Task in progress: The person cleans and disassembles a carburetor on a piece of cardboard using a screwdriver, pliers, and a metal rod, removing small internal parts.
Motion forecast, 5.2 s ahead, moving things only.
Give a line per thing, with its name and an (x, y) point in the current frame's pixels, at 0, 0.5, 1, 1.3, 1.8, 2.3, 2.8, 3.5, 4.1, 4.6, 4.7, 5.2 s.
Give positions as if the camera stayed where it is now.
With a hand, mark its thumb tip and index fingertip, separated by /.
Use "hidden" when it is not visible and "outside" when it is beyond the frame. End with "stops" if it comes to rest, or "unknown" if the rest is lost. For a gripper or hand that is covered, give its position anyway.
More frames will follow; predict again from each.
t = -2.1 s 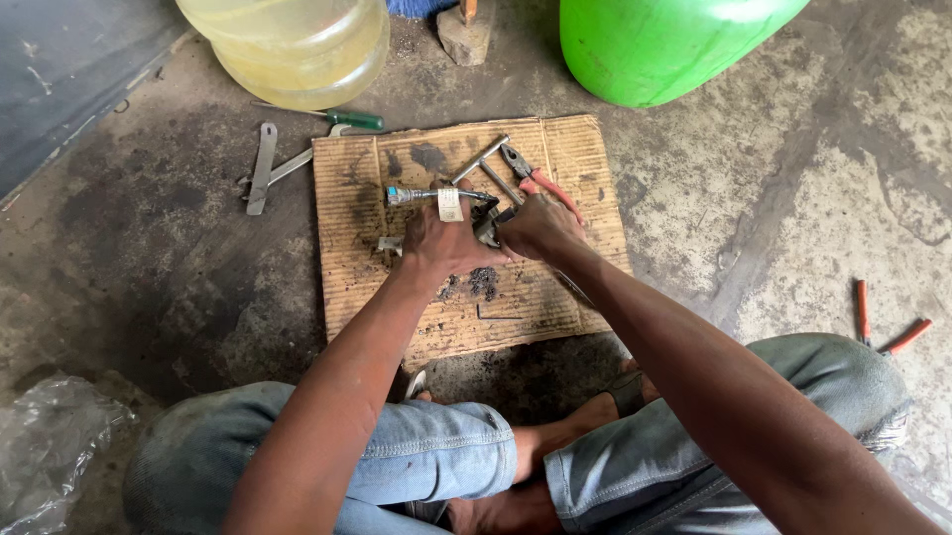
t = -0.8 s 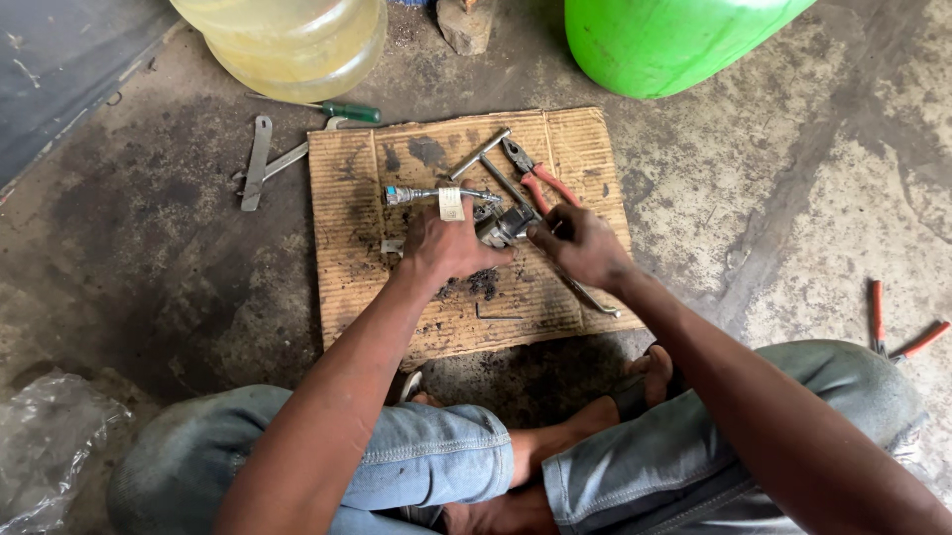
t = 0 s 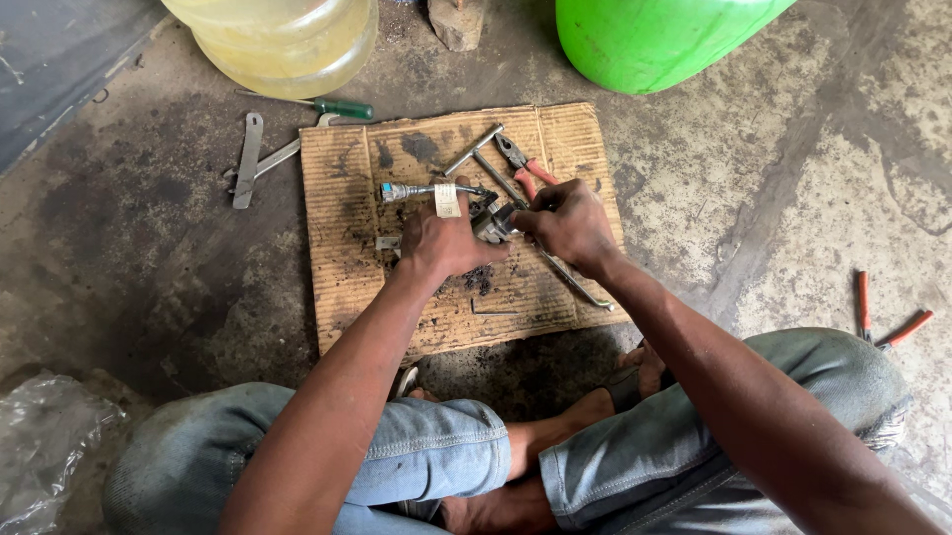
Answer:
silver L-shaped hex key: hidden hidden hidden hidden (517, 231) (520, 198) (527, 206) (527, 208) (522, 204) (539, 196) (541, 191) (528, 192)
left hand: (513, 254)/(456, 179) (507, 256)/(452, 197) (507, 259)/(452, 196) (514, 258)/(454, 186) (509, 258)/(453, 195) (512, 256)/(456, 189) (509, 257)/(451, 211) (510, 256)/(451, 203) (512, 255)/(451, 177) (511, 256)/(456, 205) stops
right hand: (517, 220)/(527, 226) (509, 212)/(515, 223) (511, 202)/(511, 211) (497, 214)/(503, 220) (520, 220)/(526, 208) (523, 193)/(530, 192) (533, 185)/(544, 192) (529, 189)/(532, 196) (522, 186)/(521, 185) (559, 174)/(529, 169) (557, 162)/(525, 171) (554, 166)/(524, 177)

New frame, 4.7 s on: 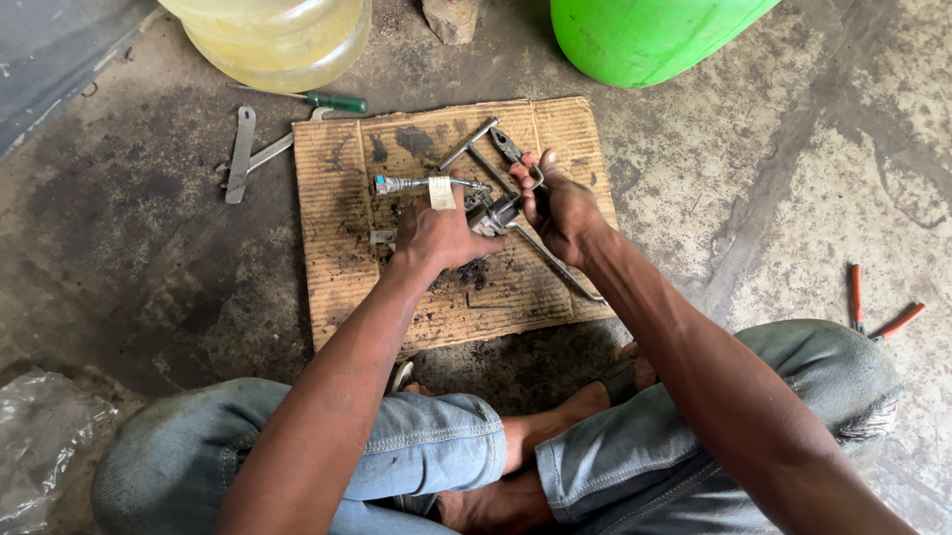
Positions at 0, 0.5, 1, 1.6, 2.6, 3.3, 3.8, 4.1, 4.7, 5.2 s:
silver L-shaped hex key: (535, 181) (522, 182) (527, 176) (522, 179) (521, 179) (504, 195) (524, 185) (523, 182) (508, 193) hidden
left hand: (504, 248)/(449, 191) (501, 248)/(447, 192) (503, 248)/(444, 176) (501, 246)/(443, 175) (501, 249)/(449, 209) (503, 250)/(447, 206) (502, 249)/(446, 188) (501, 249)/(444, 177) stops
right hand: (551, 152)/(519, 161) (548, 155)/(518, 166) (549, 149)/(527, 163) (554, 161)/(521, 153) (541, 165)/(517, 164) (514, 187)/(514, 182) (544, 170)/(517, 161) (537, 156)/(524, 157) (518, 171)/(510, 168) (499, 217)/(496, 209)

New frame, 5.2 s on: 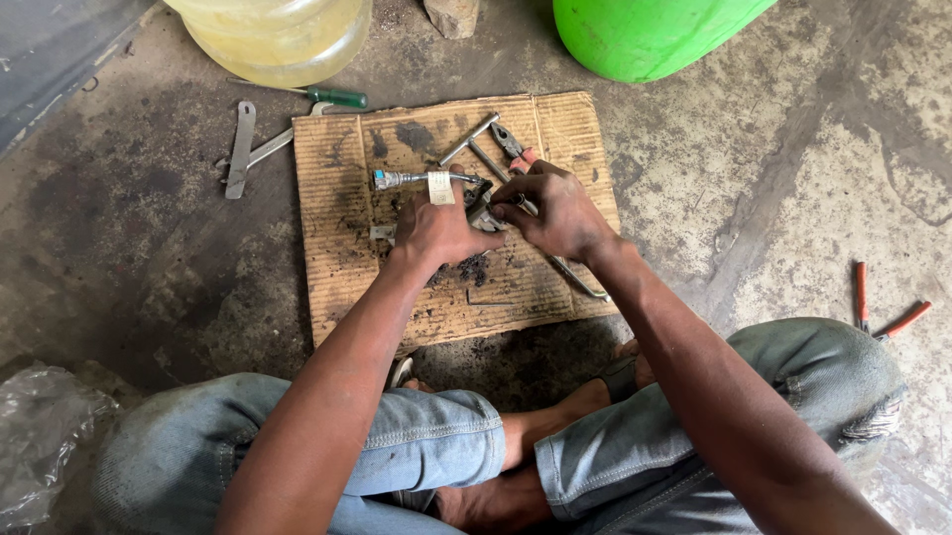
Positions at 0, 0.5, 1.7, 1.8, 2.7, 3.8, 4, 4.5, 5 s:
left hand: (504, 243)/(444, 173) (503, 245)/(445, 169) (505, 246)/(445, 189) (503, 247)/(451, 203) (507, 245)/(444, 170) (504, 247)/(445, 171) (502, 245)/(444, 171) (489, 239)/(448, 185) (480, 243)/(441, 182)
right hand: (501, 214)/(499, 206) (499, 217)/(494, 210) (505, 211)/(495, 215) (509, 223)/(494, 196) (565, 182)/(568, 179) (581, 165)/(577, 170) (533, 198)/(525, 209) (509, 209)/(499, 204) (501, 198)/(495, 215)

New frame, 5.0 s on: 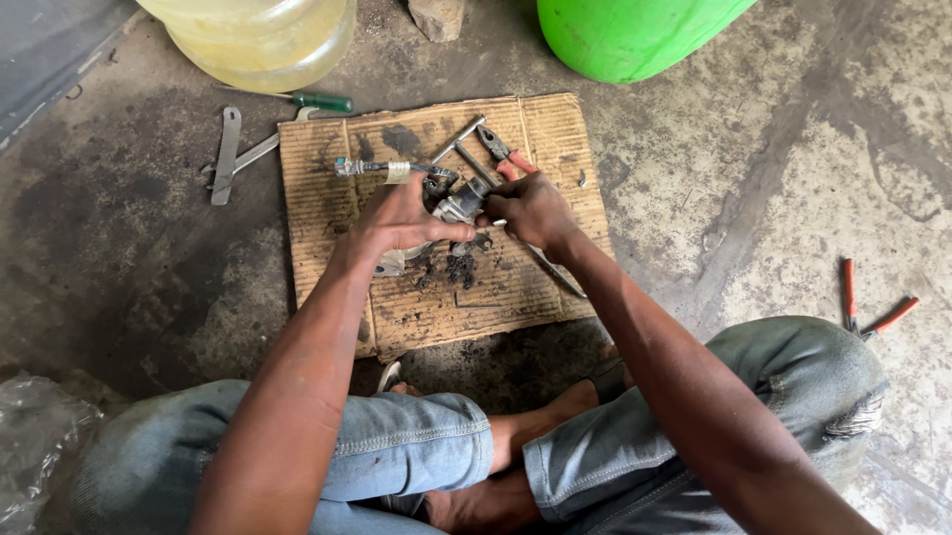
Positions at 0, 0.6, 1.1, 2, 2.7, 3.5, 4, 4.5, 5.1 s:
metal carburetor with tagged hose: (446, 210) (452, 224) (454, 227) (458, 226) (451, 220) (451, 226) (449, 224) (449, 197) (442, 229)
left hand: (466, 245)/(428, 184) (476, 259)/(433, 169) (480, 262)/(433, 176) (474, 259)/(438, 184) (472, 252)/(423, 162) (466, 262)/(424, 168) (460, 260)/(436, 173) (462, 235)/(449, 142) (441, 224)/(474, 192)
right hand: (485, 199)/(481, 216) (495, 220)/(488, 227) (497, 230)/(483, 227) (513, 246)/(498, 202) (516, 245)/(493, 232) (502, 235)/(498, 237) (510, 240)/(492, 222) (540, 211)/(505, 166) (543, 212)/(517, 213)

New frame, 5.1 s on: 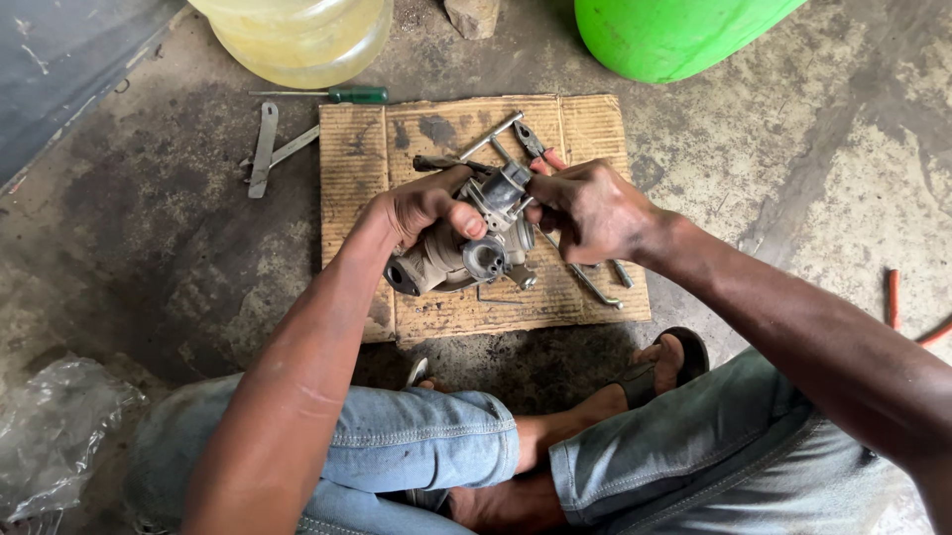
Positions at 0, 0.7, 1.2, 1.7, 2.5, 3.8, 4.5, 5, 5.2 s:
metal carburetor with tagged hose: (472, 230) (464, 213) (473, 194) (479, 195) (490, 194) (485, 199) (478, 212) (479, 245) (475, 232)
silver L-shaped hex key: (522, 207) (553, 163) (524, 178) (528, 179) hidden hidden (540, 190) (516, 213) (516, 192)
left hand: (472, 226)/(503, 193) (482, 228)/(473, 171) (490, 220)/(481, 165) (497, 226)/(484, 167) (499, 231)/(475, 133) (495, 234)/(490, 172) (492, 236)/(492, 188) (466, 220)/(508, 219) (467, 218)/(503, 212)
right hand: (573, 214)/(548, 215) (551, 180)/(536, 175) (529, 183)/(520, 189) (526, 186)/(521, 197) (538, 210)/(525, 207) (552, 213)/(544, 220) (589, 217)/(570, 221) (584, 220)/(552, 223) (567, 197)/(545, 202)

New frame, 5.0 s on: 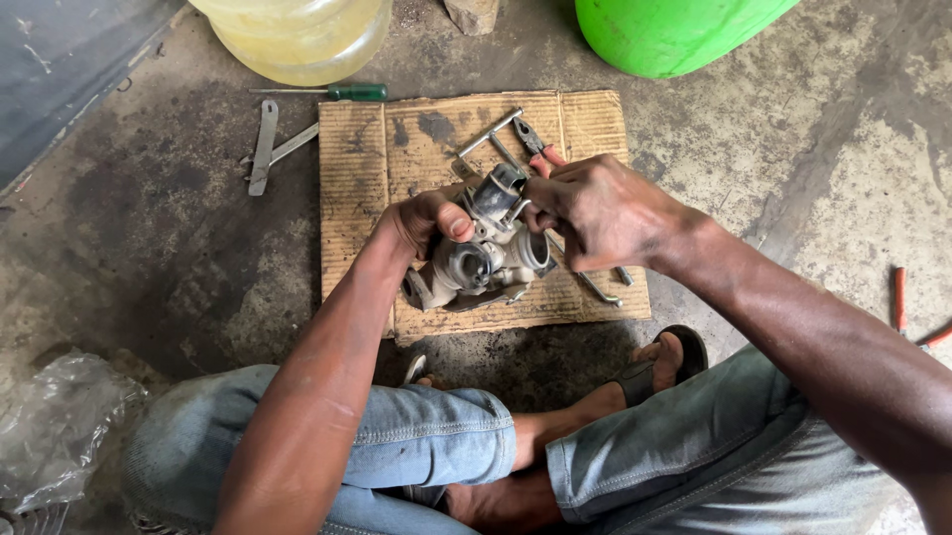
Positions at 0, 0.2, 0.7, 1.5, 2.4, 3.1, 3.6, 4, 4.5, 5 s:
metal carburetor with tagged hose: (480, 242) (476, 228) (471, 185) (492, 183) (490, 184) (487, 184) (489, 186) (497, 184) (499, 184) (489, 185)
silver L-shaped hex key: (518, 210) (518, 188) (528, 165) (548, 178) (546, 175) stops
left hand: (467, 217)/(510, 216) (467, 214)/(505, 209) (490, 209)/(481, 178) (512, 216)/(473, 143) (508, 217)/(492, 187) (508, 215)/(490, 189) (504, 217)/(496, 189) (519, 218)/(495, 184) (523, 220)/(502, 168) (503, 216)/(499, 184)
right hand: (587, 218)/(554, 220) (570, 195)/(547, 199) (540, 174)/(530, 164) (537, 193)/(525, 190) (556, 197)/(545, 198) (543, 190)/(550, 201) (544, 188)/(554, 201) (547, 199)/(522, 189) (539, 196)/(528, 213) (537, 203)/(525, 200)

